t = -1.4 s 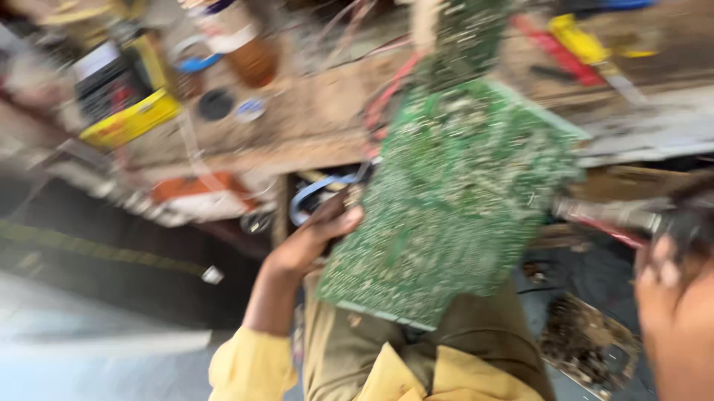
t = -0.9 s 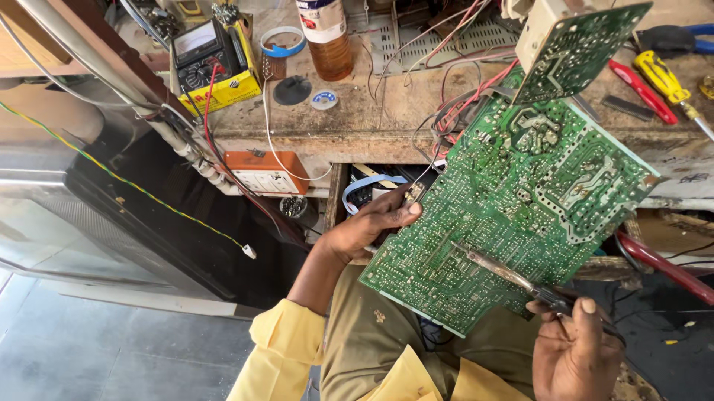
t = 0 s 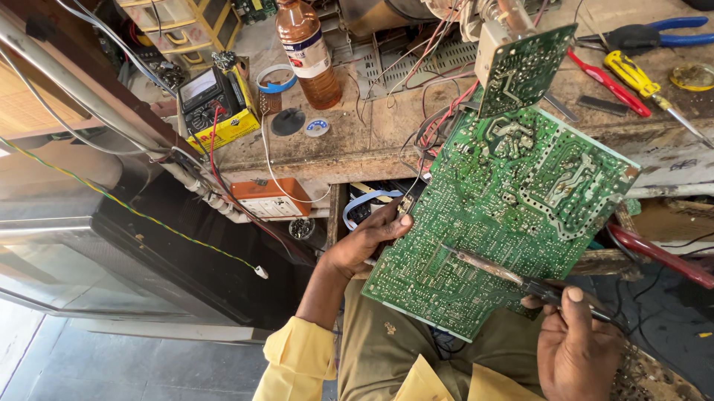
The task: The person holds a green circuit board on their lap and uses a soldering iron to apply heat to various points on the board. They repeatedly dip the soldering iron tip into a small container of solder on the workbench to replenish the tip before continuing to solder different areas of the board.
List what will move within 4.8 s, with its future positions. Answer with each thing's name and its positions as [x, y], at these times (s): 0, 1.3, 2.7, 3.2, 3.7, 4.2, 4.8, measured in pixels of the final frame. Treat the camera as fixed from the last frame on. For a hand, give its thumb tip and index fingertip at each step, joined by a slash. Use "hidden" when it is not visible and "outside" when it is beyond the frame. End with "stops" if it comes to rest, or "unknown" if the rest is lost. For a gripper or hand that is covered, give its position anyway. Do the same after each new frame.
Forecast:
left hand: [407, 221]/[420, 200] [406, 219]/[412, 198] [406, 219]/[419, 199] [406, 218]/[413, 197] [406, 218]/[415, 197] [404, 220]/[417, 198] [404, 219]/[402, 199]

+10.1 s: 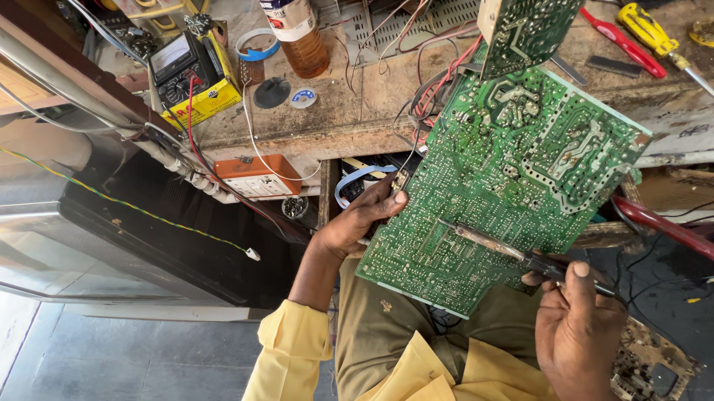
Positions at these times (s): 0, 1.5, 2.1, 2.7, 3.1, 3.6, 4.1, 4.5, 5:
large green circuit board: [503, 189] [504, 192] [503, 192] [502, 191] [513, 186] [476, 215] [473, 212] [476, 211] [478, 208]
soldering iron: [530, 261] [529, 265] [529, 266] [529, 266] [545, 263] outside outside outside outside
left hand: [400, 196]/[396, 177] [401, 198]/[399, 177] [399, 198]/[402, 178] [398, 198]/[398, 178] [403, 198]/[410, 172] [391, 207]/[396, 187] [390, 204]/[402, 186] [392, 202]/[404, 186] [395, 201]/[409, 182]
right hand: [579, 267]/[562, 276] [579, 271]/[556, 280] [578, 271]/[556, 279] [579, 271]/[558, 277] [603, 269]/[580, 276] outside outside outside outside

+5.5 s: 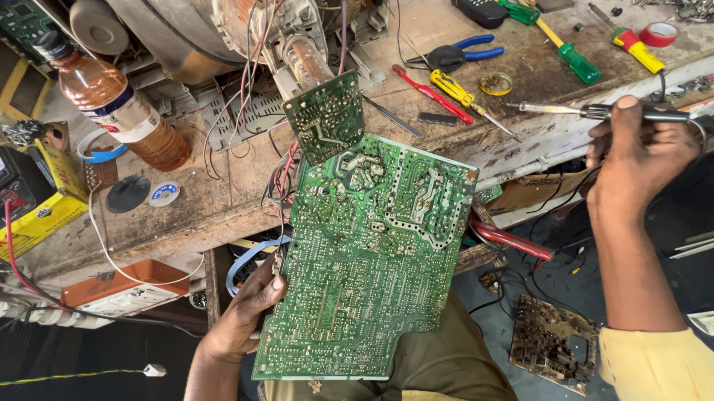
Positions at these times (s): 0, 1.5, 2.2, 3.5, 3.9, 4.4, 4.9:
large green circuit board: [363, 261] [372, 238] [375, 239] [372, 236] stops
soldering iron: [597, 111] [423, 290] [420, 292] [422, 293] [416, 296] stops
right hand: [624, 99]/[612, 124] [450, 289]/[442, 288] [445, 290]/[435, 290] [448, 290]/[438, 291] [441, 291]/[429, 294] [444, 292]/[431, 298] [441, 292]/[428, 300]

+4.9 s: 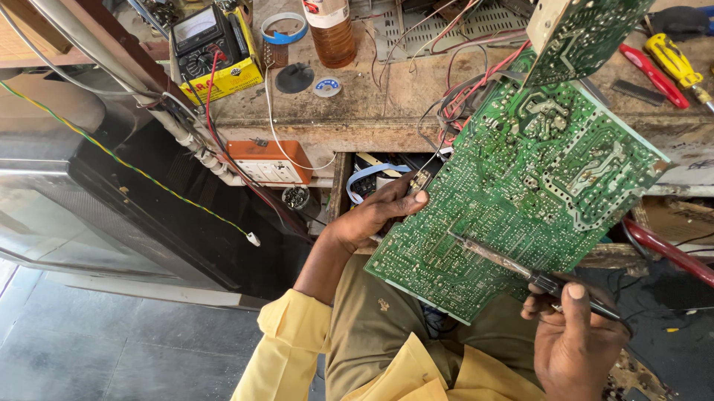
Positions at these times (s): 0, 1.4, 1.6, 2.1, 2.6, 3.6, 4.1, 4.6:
soldering iron: [538, 281] [516, 298] [515, 299] [514, 305] [510, 307] [502, 310] [500, 319] [502, 320]
left hand: [418, 199]/[419, 176] [422, 194]/[436, 174] [420, 194]/[432, 173] [420, 194]/[428, 173] [418, 193]/[417, 169] unknown
right hand: [575, 286]/[550, 289] [552, 324]/[541, 291] [555, 326]/[541, 300] [555, 342]/[541, 313] [548, 361]/[540, 328] [539, 350]/[527, 314] [523, 350]/[494, 337] [539, 359]/[501, 335]

